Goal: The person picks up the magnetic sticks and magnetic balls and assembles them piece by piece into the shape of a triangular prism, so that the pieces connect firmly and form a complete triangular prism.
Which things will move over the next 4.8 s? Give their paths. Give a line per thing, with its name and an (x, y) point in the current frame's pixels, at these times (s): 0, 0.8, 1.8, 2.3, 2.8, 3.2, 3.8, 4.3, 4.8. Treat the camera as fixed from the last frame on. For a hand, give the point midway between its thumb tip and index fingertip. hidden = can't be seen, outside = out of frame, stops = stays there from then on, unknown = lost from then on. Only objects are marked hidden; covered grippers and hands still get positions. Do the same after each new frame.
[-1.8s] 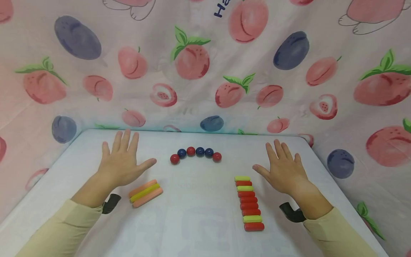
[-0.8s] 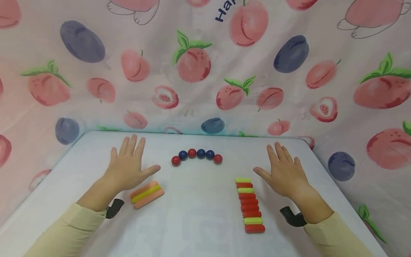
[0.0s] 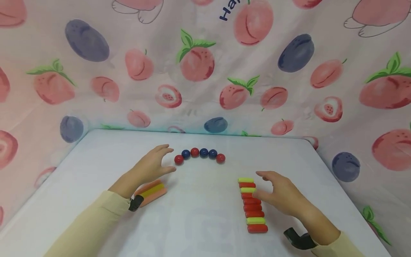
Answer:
red magnetic ball: (179, 160) (179, 160) (178, 161) (178, 164) (179, 169) (178, 172) (180, 173) (181, 173) (191, 181)
red magnetic stick: (258, 228) (258, 228) (258, 229) (256, 230) (253, 232) (248, 234) (240, 233) (230, 219) (222, 204)
left hand: (175, 160) (183, 160) (182, 164) (182, 165) (182, 170) (182, 172) (183, 174) (185, 174) (194, 182)
right hand: (255, 183) (253, 220) (254, 232) (253, 233) (249, 235) (244, 235) (234, 232) (224, 218) (217, 204)

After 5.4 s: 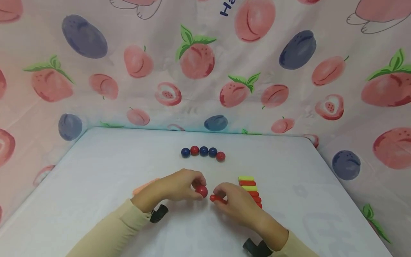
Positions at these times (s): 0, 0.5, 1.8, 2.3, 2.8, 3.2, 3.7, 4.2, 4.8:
red magnetic ball: (202, 191) (204, 195) (195, 197) hidden hidden hidden hidden hidden hidden
red magnetic stick: (218, 200) (218, 201) (206, 199) (198, 193) (194, 186) stops
red magnetic ball: (221, 156) (221, 156) (221, 156) (221, 156) (221, 156) (221, 156) (220, 156) (225, 165) (222, 170)
left hand: (205, 193) (207, 197) (204, 202) (196, 198) (194, 188) stops
right hand: (214, 200) (213, 200) (211, 198) (220, 192) (232, 168) (223, 159) (221, 157) (224, 164) (221, 170)

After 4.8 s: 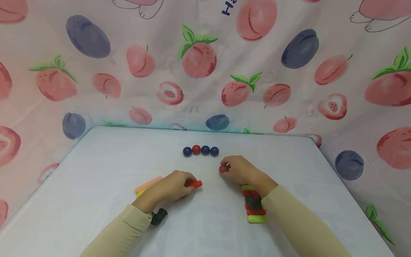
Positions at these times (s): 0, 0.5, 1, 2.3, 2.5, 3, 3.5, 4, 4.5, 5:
red magnetic ball: (223, 169) (218, 177) (211, 180) (206, 188) (204, 188) (203, 188) stops
left hand: (197, 187) (198, 188) (199, 189) (197, 192) (195, 193) (199, 189) (206, 187) stops
right hand: (222, 170) (216, 177) (210, 180) (213, 184) (217, 181) (226, 176) (236, 174) (240, 175) (246, 174) (248, 173)

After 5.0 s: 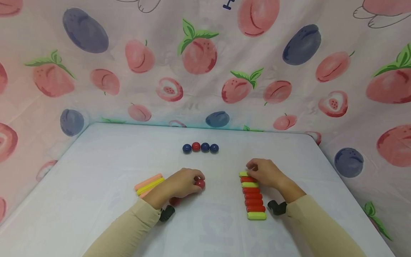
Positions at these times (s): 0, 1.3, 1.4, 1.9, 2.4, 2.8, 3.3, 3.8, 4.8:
red magnetic ball: (175, 201) (176, 206) (176, 206) (176, 206) (172, 204) (172, 204) (174, 209) (176, 210) (173, 209)
red magnetic ball: (200, 184) (194, 181) (193, 181) (190, 179) (189, 179) (189, 178) (188, 182) (190, 183) (185, 180)
yellow-green magnetic stick: (245, 173) (241, 173) (240, 173) (238, 172) (224, 172) (211, 177) (205, 178) (202, 180) (198, 177)
left hand: (204, 185) (199, 182) (198, 182) (197, 179) (195, 178) (194, 179) (194, 181) (195, 182) (191, 181)
right hand: (248, 171) (244, 170) (243, 170) (240, 171) (226, 172) (213, 176) (206, 177) (204, 178) (216, 154)

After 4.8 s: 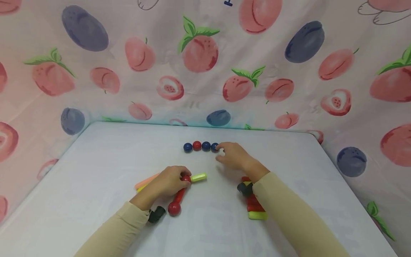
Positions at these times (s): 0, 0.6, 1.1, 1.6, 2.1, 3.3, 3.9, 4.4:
red magnetic ball: (174, 208) (174, 209) (173, 208) (177, 209) (177, 209) (179, 210) (192, 210) (204, 212)
red magnetic stick: (180, 196) (179, 196) (179, 196) (181, 195) (181, 195) (182, 196) (189, 195) (194, 200)
blue magnetic ball: (215, 147) (215, 149) (220, 157) (221, 164) (217, 175) (213, 179) stops
right hand: (217, 153) (215, 151) (219, 155) (219, 162) (215, 174) (211, 178) stops

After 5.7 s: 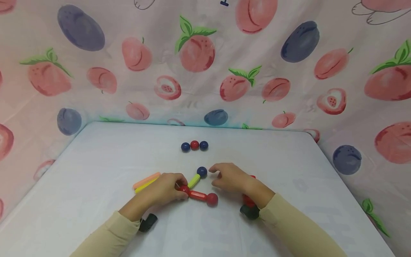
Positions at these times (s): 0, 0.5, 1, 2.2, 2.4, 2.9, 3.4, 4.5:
red magnetic ball: (212, 199) (214, 192) (214, 188) (211, 189) (209, 191) stops
blue magnetic ball: (202, 172) (196, 169) (194, 172) stops
red magnetic stick: (253, 177) (253, 177) (253, 177) (253, 177) (253, 177) (253, 177) (242, 173) (210, 170)
right hand: (211, 178) (212, 188) (214, 187) (215, 186) (225, 180) (246, 174) (243, 173) (211, 171)

